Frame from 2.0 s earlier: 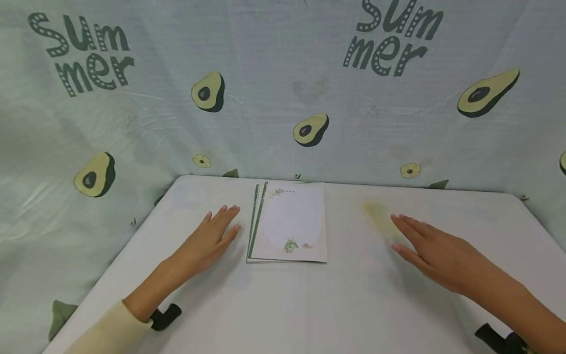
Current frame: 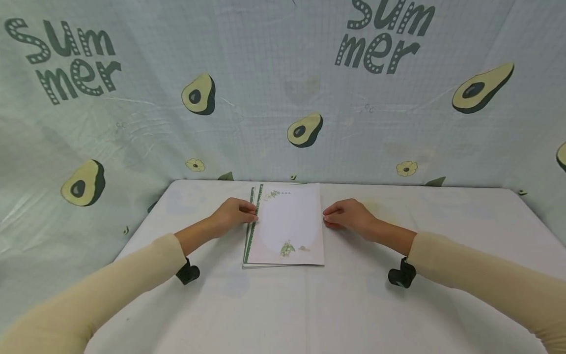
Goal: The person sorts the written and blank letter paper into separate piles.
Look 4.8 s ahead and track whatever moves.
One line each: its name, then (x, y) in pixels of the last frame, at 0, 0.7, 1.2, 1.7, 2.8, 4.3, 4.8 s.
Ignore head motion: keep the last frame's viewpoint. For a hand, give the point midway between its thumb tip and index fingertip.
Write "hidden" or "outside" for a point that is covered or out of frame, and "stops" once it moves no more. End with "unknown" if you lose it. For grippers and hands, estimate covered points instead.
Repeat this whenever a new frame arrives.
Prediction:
pale pink floral letter paper: (287, 222) (289, 222) (290, 223) (289, 222) (306, 205) (352, 202) (366, 205)
left hand: (253, 214) (257, 215) (257, 212) (253, 211) (270, 199) (311, 194) (325, 195)
right hand: (320, 218) (318, 219) (321, 217) (316, 213) (333, 196) (382, 195) (395, 196)

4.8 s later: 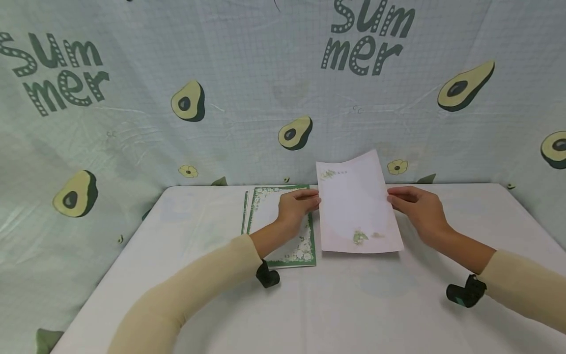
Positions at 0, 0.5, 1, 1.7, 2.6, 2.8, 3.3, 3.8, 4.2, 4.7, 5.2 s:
pale pink floral letter paper: (356, 205) (367, 207) (372, 217) (370, 221) stops
left hand: (316, 196) (327, 198) (334, 207) (326, 210) (261, 220) (251, 217) (245, 217) stops
right hand: (384, 194) (396, 197) (399, 205) (400, 209) (354, 212) (337, 215) (312, 222) (304, 219) (304, 217) stops

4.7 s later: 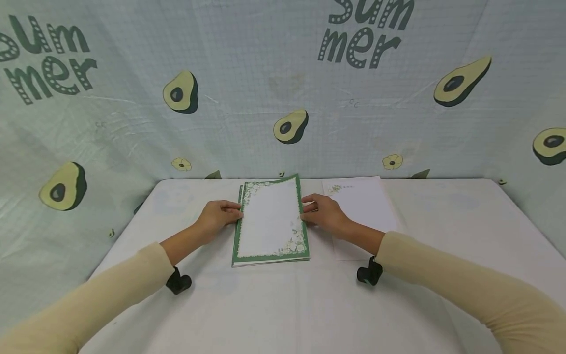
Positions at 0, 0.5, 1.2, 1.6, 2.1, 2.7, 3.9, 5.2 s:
green-bordered letter paper: (271, 217) (273, 217) (268, 213) (260, 212) (259, 210) (252, 206) (212, 218) (200, 222)
left hand: (238, 211) (240, 211) (237, 207) (228, 206) (225, 204) (215, 201) (181, 209) (170, 217)
right hand: (298, 209) (298, 208) (294, 204) (287, 201) (285, 199) (279, 201) (239, 212) (242, 209)

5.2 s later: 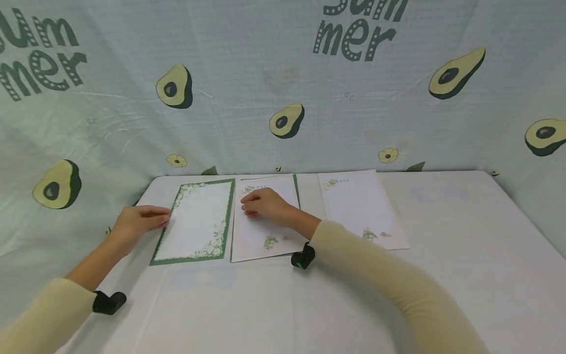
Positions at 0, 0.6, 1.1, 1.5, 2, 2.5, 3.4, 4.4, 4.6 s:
pale pink floral letter paper: (268, 219) (268, 219) (267, 216) (274, 215) (277, 214) (276, 212) (279, 197) stops
left hand: (166, 214) (210, 213) (227, 212) (235, 210) (239, 209) (240, 203) (241, 199) (243, 195) (243, 193)
right hand: (239, 205) (287, 201) (298, 208) (302, 209) (306, 208) (303, 208) (308, 194) (306, 191) (306, 188)

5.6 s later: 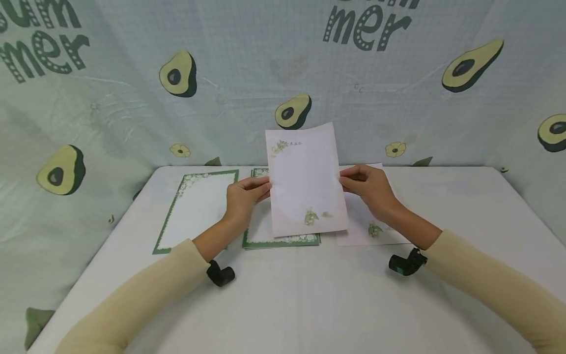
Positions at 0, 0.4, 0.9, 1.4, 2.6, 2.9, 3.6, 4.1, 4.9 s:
pale pink floral letter paper: (305, 180) (316, 177) (328, 179) (345, 176) (361, 192) (362, 200) (361, 202) stops
left hand: (267, 183) (276, 180) (288, 181) (303, 175) (322, 186) (324, 193) (323, 195) (323, 198) (273, 187)
right hand: (336, 178) (347, 176) (362, 177) (379, 175) (392, 185) (390, 190) (390, 194) (393, 196) (363, 202)

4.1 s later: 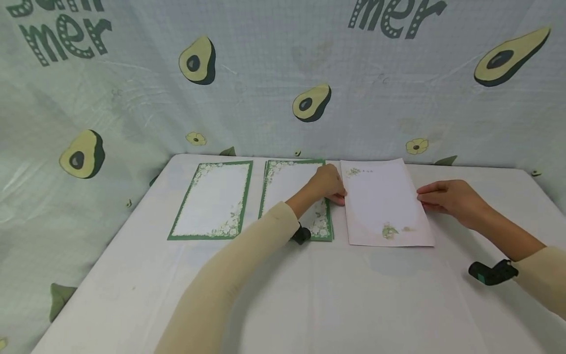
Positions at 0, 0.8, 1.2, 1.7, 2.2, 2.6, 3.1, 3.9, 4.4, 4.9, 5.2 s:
left hand: (340, 193) (289, 180) (258, 191) (257, 192) (260, 190) (262, 190) (260, 188) (266, 187) stops
right hand: (414, 193) (382, 199) (351, 199) (328, 196) (328, 196) (330, 194) (329, 192) stops

